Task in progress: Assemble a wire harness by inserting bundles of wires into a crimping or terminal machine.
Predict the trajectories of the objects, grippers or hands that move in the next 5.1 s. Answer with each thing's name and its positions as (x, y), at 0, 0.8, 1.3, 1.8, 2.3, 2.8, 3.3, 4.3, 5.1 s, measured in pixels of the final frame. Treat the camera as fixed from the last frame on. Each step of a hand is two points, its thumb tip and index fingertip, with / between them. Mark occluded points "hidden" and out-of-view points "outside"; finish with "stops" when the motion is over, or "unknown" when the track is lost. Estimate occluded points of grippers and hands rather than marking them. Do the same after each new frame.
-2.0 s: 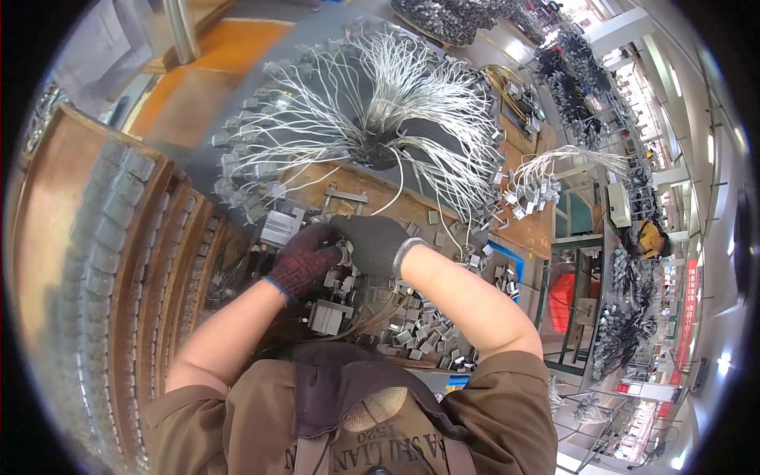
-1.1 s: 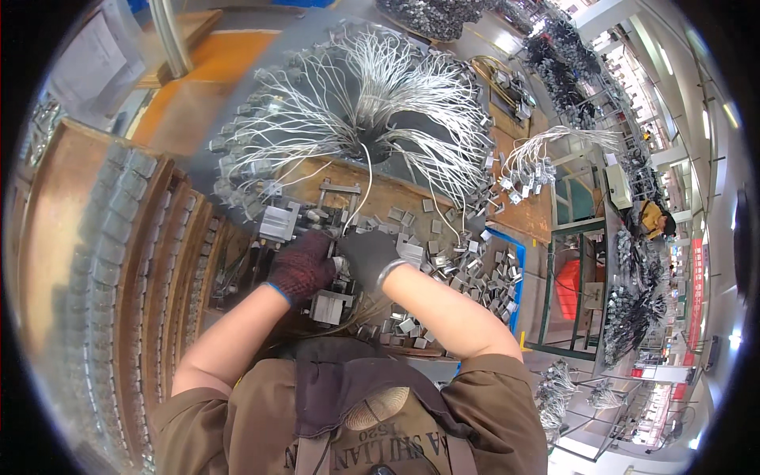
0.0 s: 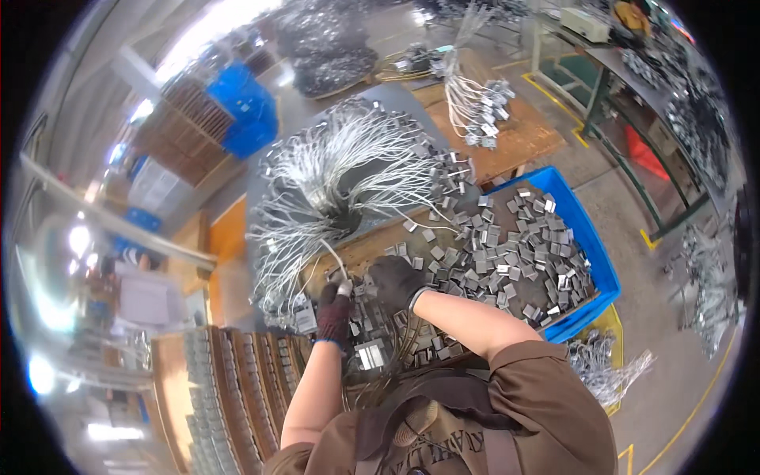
white cable with metal end block: (340, 264) (300, 286) hidden hidden hidden hidden hidden hidden hidden
bunch of white cables with assembled metal ends: (283, 255) (283, 255) (288, 247) (278, 227) (277, 246) stops
small bundle of white cables with metal caps: hidden hidden hidden hidden (405, 214) (423, 207) (391, 230) (396, 250) (391, 246)
bunch of white cables with metal caps: (401, 194) (401, 194) (401, 194) (401, 194) (401, 194) (401, 194) (379, 190) (379, 201) (366, 195)
left hand: (347, 284)/(345, 283) (289, 292)/(279, 282) (288, 274)/(283, 259) (262, 231)/(262, 214) (379, 219)/(375, 205) (413, 213)/(402, 200) (371, 231)/(374, 218) (389, 255)/(384, 243) (381, 262)/(389, 237)
right hand: (371, 288)/(376, 276) (377, 296)/(381, 283) (380, 301)/(379, 286) (388, 317)/(384, 295) (386, 314)/(375, 292) (377, 307)/(370, 288) (388, 312)/(377, 297) (387, 228)/(395, 214) (383, 210)/(376, 193)

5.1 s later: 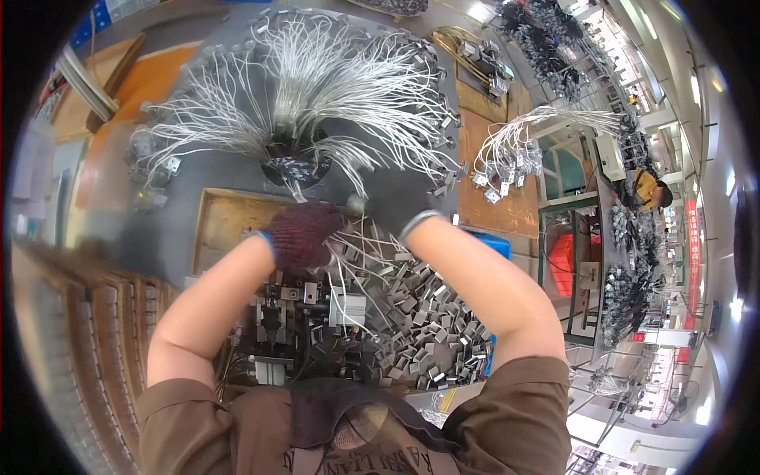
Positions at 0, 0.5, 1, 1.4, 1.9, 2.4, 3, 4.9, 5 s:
small bundle of white cables with metal caps: (350, 247) (352, 252) (363, 251) (354, 263) (349, 275) (336, 261) (350, 265) stops
bunch of white cables with metal caps: (356, 160) (359, 165) (365, 160) (375, 184) (347, 187) (376, 197) (383, 199) (375, 202) (377, 196)
left hand: (324, 255)/(350, 229) (322, 257)/(353, 228) (372, 238)/(368, 224) (350, 252)/(357, 247) (345, 273)/(357, 261) (323, 182)/(333, 181) (335, 162)/(341, 162) (341, 204)/(348, 209) (344, 202)/(352, 207)
right hand: (365, 195)/(369, 166) (357, 206)/(377, 167) (400, 188)/(373, 153) (377, 225)/(361, 203) (361, 206)/(355, 169) (351, 169)/(362, 165) (366, 174)/(375, 163) (405, 212)/(380, 182) (408, 208)/(384, 177)

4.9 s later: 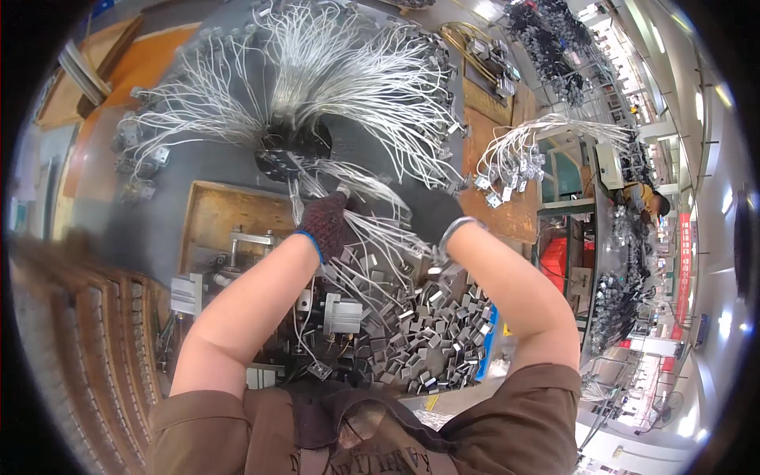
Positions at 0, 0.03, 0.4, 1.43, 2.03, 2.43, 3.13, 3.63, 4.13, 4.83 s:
small bundle of white cables with metal caps: (350, 271) (351, 270) (354, 264) (356, 263) (352, 268) (351, 269) (356, 275) (353, 277) (352, 286) (359, 273)
bunch of white cables with metal caps: (380, 202) (382, 196) (394, 171) (366, 186) (379, 192) (413, 208) stops
left hand: (344, 201)/(351, 207) (347, 199)/(355, 205) (360, 195)/(370, 202) (362, 248)/(367, 243) (337, 246)/(348, 245) (342, 242)/(348, 235) (372, 244)/(373, 238) (364, 251)/(361, 247) (358, 267)/(358, 261) (370, 257)/(367, 250)
right hand: (410, 215)/(387, 182) (414, 212)/(392, 178) (409, 197)/(409, 152) (406, 214)/(382, 186) (407, 204)/(384, 179) (397, 270)/(405, 255) (386, 271)/(388, 246) (376, 268)/(382, 251) (380, 252)/(387, 248) (381, 254)/(384, 245)

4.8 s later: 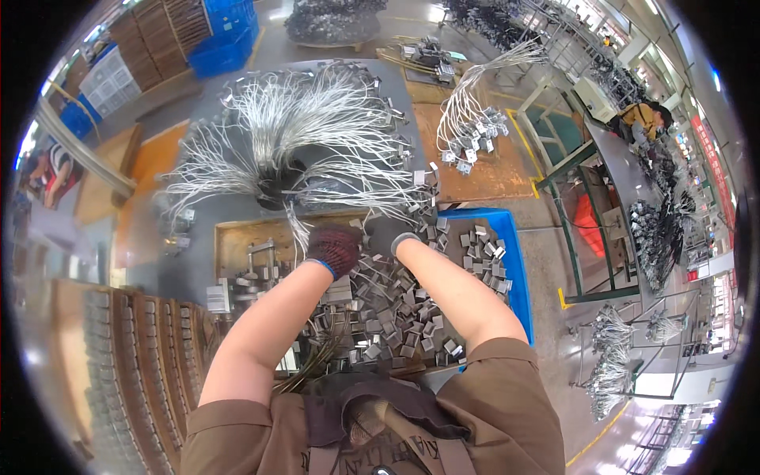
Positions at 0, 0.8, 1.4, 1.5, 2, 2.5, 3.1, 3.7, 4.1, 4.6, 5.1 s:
small bundle of white cables with metal caps: (350, 261) (354, 267) (328, 238) stops
small silver metal housing: hidden hidden hidden hidden hidden (92, 385) (33, 270) (266, 311) (285, 308) (284, 305) (282, 301)
white cable with metal end block: hidden hidden hidden hidden hidden hidden hidden (304, 255) (296, 253) (290, 257) (281, 253)
left hand: (353, 244)/(352, 242) (346, 256)/(354, 252) (257, 319)/(256, 303) (245, 344)/(242, 327) (93, 430)/(81, 414) (87, 393)/(86, 380) (46, 296)/(42, 268) (272, 326)/(259, 297) (290, 328)/(274, 294) (283, 329)/(273, 299) (272, 299)/(278, 285)
right hand: (367, 243)/(371, 237) (398, 232)/(392, 219) (314, 328)/(312, 309) (314, 325)/(312, 311) (306, 264)/(300, 237) (307, 218)/(301, 218) (330, 311)/(321, 297) (313, 320)/(305, 306) (298, 307)/(273, 280) (295, 302)/(268, 282) (277, 288)/(263, 269)

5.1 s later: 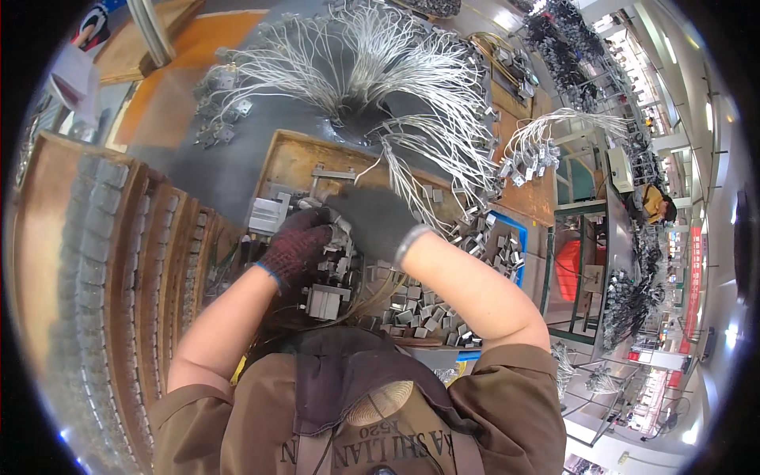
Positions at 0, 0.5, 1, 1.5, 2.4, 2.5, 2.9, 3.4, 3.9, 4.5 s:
white cable with metal end block: (356, 190) (343, 208) (343, 208) (343, 207) (346, 212) (346, 212) (346, 212) (346, 196) (290, 142) (276, 150)
small silver metal housing: hidden hidden hidden hidden hidden (98, 155) (72, 120) (345, 227) (344, 232) (344, 237)
left hand: (328, 235)/(333, 221) (336, 262)/(331, 234) (330, 247)/(324, 223) (332, 244)/(324, 221) (75, 134)/(84, 143) (86, 159)/(94, 162) (68, 127)/(74, 116) (357, 232)/(350, 226) (282, 164)/(269, 148) (338, 253)/(338, 223)
right hand: (353, 227)/(340, 201) (357, 255)/(346, 240) (373, 214)/(385, 208) (396, 269)/(402, 254) (493, 148)/(490, 153) (442, 125)/(449, 131) (374, 265)/(368, 251) (423, 263)/(421, 248) (365, 221)/(355, 210) (368, 233)/(338, 208)

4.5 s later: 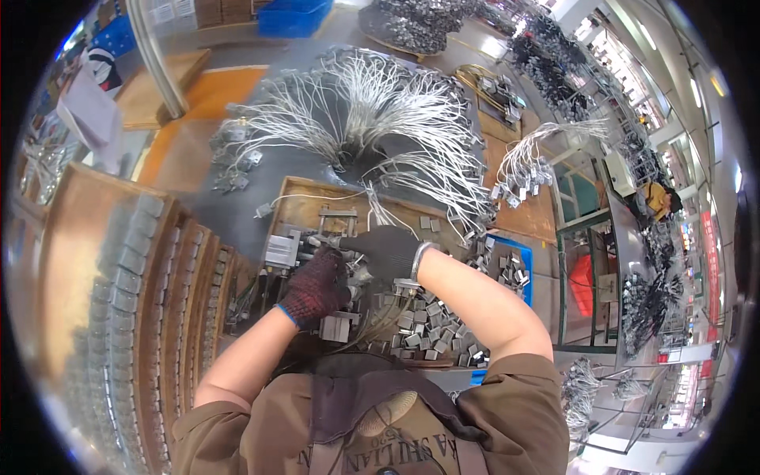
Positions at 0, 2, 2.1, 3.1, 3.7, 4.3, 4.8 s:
small silver metal housing: (350, 271) (334, 270) (338, 270) hidden hidden hidden hidden
white cable with metal end block: (368, 226) (344, 237) (349, 235) (351, 236) (351, 236) (352, 235) (295, 205)
small silver metal housing: hidden hidden hidden (113, 204) (107, 131) (358, 267) (314, 243)
left hand: (346, 286)/(344, 258) (335, 274)/(329, 250) (336, 274)/(328, 249) (98, 210)/(109, 203) (105, 129)/(108, 130) (353, 273)/(352, 266) (310, 254)/(301, 227)
right hand: (370, 264)/(342, 243) (354, 272)/(355, 264) (356, 272)/(360, 266) (461, 198)/(460, 193) (359, 295)/(359, 279) (437, 298)/(430, 294) (353, 250)/(332, 234)

